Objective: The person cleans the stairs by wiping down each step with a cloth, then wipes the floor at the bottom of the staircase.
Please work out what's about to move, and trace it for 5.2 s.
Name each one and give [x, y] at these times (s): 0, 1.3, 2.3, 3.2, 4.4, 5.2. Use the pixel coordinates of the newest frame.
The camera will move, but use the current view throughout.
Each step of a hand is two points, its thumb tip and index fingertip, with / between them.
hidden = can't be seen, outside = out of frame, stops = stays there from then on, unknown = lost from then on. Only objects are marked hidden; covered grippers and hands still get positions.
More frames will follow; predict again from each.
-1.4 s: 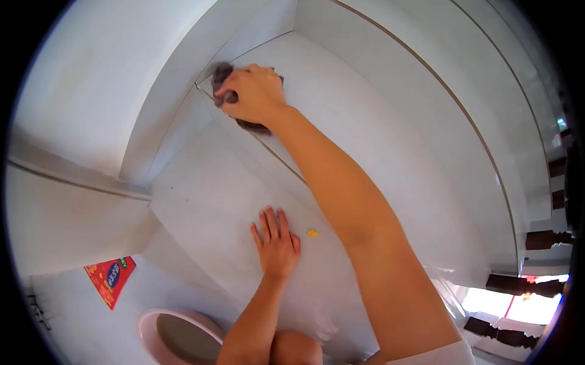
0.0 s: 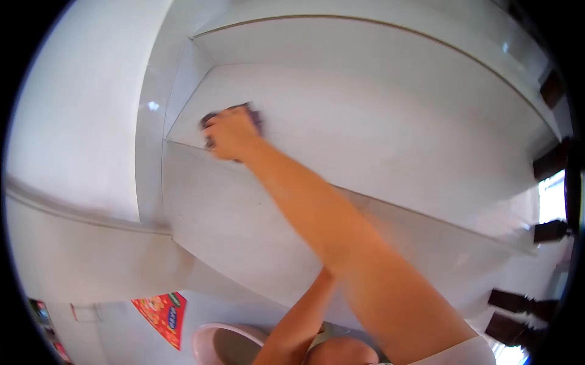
purple-brown cleaning cloth: [232, 126] [375, 77] [527, 226] [483, 189] [508, 298] [490, 302]
left hand: [358, 232]/[358, 215] [358, 235]/[363, 218] [357, 233]/[361, 218] [354, 235]/[357, 218] [374, 237]/[370, 238] [447, 316]/[464, 303]
right hand: [220, 143]/[218, 137] [344, 90]/[349, 75] [523, 216]/[530, 211] [478, 188]/[482, 172] [513, 296]/[518, 284] [494, 305]/[499, 293]

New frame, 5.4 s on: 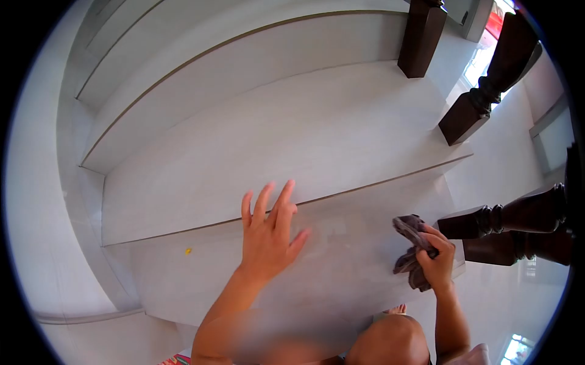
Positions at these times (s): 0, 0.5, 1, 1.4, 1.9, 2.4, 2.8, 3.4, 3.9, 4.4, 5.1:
purple-brown cleaning cloth: [414, 250] [386, 189] [341, 268] [351, 250] [469, 159] [461, 97] [443, 85] [451, 94] [485, 157] [431, 225] [342, 248]
left hand: [303, 225]/[306, 207] [343, 283]/[346, 279] [323, 279]/[333, 265] [344, 256]/[348, 241] [348, 265]/[356, 249] [337, 267]/[345, 255] [338, 270]/[348, 253] [337, 269]/[345, 252] [334, 269]/[341, 254] [335, 268]/[341, 255] [326, 284]/[325, 285]
right hand: [423, 250]/[421, 234] [392, 185]/[388, 164] [350, 261]/[336, 254] [373, 257]/[369, 224] [496, 156]/[504, 152] [454, 68]/[448, 65] [417, 54]/[413, 53] [434, 75]/[430, 74] [474, 128]/[473, 130] [457, 194]/[456, 194] [332, 261]/[325, 231]

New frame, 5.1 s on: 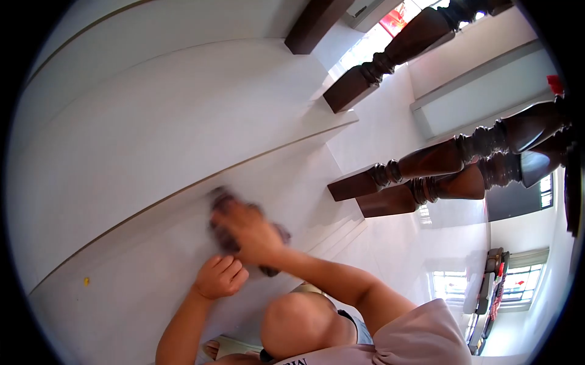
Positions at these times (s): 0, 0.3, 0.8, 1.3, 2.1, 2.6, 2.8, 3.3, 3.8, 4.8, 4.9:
purple-brown cleaning cloth: [239, 228] [258, 271] [311, 236] [322, 236] [254, 303] [305, 228] [222, 267] [144, 340] [198, 231] [78, 311] [76, 302]
left hand: [236, 271]/[235, 273] [228, 293]/[232, 296] [221, 280]/[224, 283] [224, 273]/[225, 277] [270, 336]/[286, 330] [248, 339]/[254, 327] [216, 347]/[216, 340] [103, 338]/[95, 328] [107, 344]/[101, 342] [85, 357]/[88, 360] [83, 356]/[88, 361]
right hand: [233, 245]/[218, 214] [270, 290]/[255, 288] [313, 256]/[310, 230] [318, 250]/[318, 229] [268, 324]/[244, 328] [306, 263]/[311, 220] [239, 298]/[208, 281] [161, 354]/[146, 359] [214, 244]/[198, 215] [93, 316]/[65, 301] [94, 312]/[66, 300]

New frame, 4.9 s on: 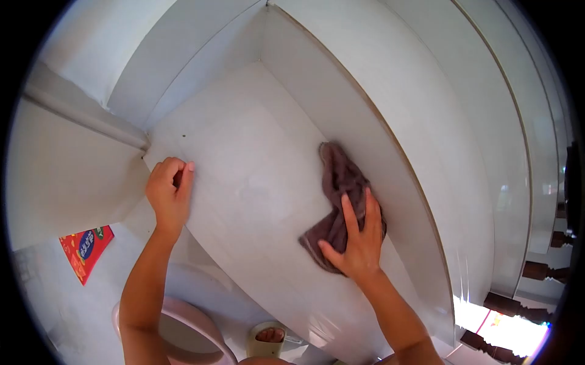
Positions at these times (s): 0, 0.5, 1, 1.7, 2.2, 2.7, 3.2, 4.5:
purple-brown cleaning cloth: [342, 208] [240, 100] [257, 95] [211, 227] [277, 132] [306, 354] [358, 273] outside
left hand: [190, 162]/[183, 174] [189, 170]/[182, 183] [205, 180]/[188, 196] [257, 290]/[243, 296] [274, 325]/[270, 327] outside outside unknown
right hand: [328, 237]/[350, 194] [222, 97]/[235, 76] [248, 90]/[258, 63] [199, 250]/[184, 245] [262, 131]/[263, 107] [302, 364]/[294, 364] [340, 289]/[343, 272] outside

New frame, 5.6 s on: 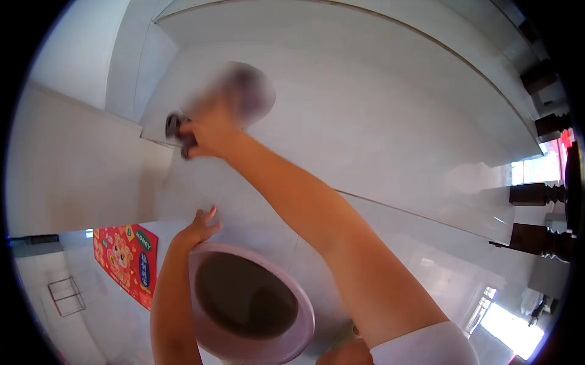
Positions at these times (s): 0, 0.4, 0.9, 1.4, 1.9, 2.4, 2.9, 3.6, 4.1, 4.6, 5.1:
purple-brown cleaning cloth: [224, 102] [431, 206] [319, 175] [170, 142] [331, 213] [236, 119] [439, 212] [303, 171] [488, 234] [313, 134] [321, 78]
pink plastic basin: [245, 304] [245, 304] [239, 308] [240, 322] [240, 321] [239, 325] [240, 326] [231, 325] stops
left hand: [220, 224]/[213, 209] [222, 222]/[214, 209] [196, 268]/[188, 261] [183, 309]/[176, 305] [184, 308]/[177, 303] [183, 306]/[175, 300] [182, 310]/[178, 301] [177, 321]/[167, 312] [157, 267]/[152, 264] [217, 251]/[216, 251] [235, 142]/[229, 117]
right hand: [195, 153]/[191, 130] [425, 219]/[427, 215] [317, 190]/[297, 180] [192, 159]/[181, 162] [328, 234]/[317, 222] [217, 134]/[217, 103] [434, 222]/[441, 206] [274, 195]/[271, 191] [494, 236]/[499, 225] [291, 130]/[290, 114] [318, 69]/[327, 54]

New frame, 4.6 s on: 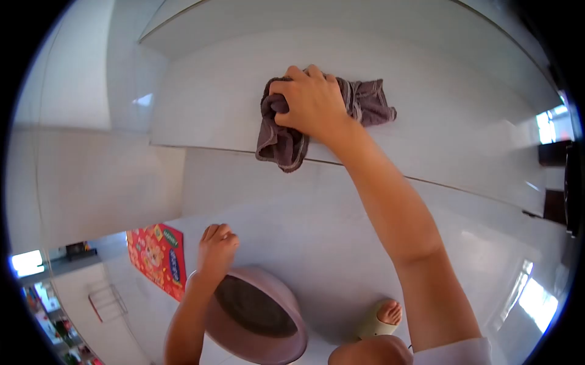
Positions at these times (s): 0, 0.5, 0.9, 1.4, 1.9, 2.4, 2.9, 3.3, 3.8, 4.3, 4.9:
purple-brown cleaning cloth: [311, 111] [312, 52] [296, 52] [291, 52] [289, 53] [296, 55] [306, 58] [312, 63] [319, 65] [318, 66] [284, 78]
left hand: [235, 243]/[233, 242] [234, 133]/[224, 110] [224, 109]/[219, 104] [229, 108]/[222, 107] [226, 109]/[221, 107] [237, 107]/[224, 107] [238, 109]/[229, 112] [246, 112]/[238, 116] [255, 119]/[248, 122] [260, 117]/[253, 122] [283, 112]/[276, 119]
right hand: [287, 111]/[282, 95] [306, 43]/[311, 27] [299, 44]/[302, 27] [296, 48]/[296, 32] [292, 47]/[292, 34] [296, 49]/[296, 32] [300, 48]/[301, 32] [301, 48]/[303, 32] [308, 47]/[310, 32] [303, 46]/[306, 30] [274, 77]/[272, 63]

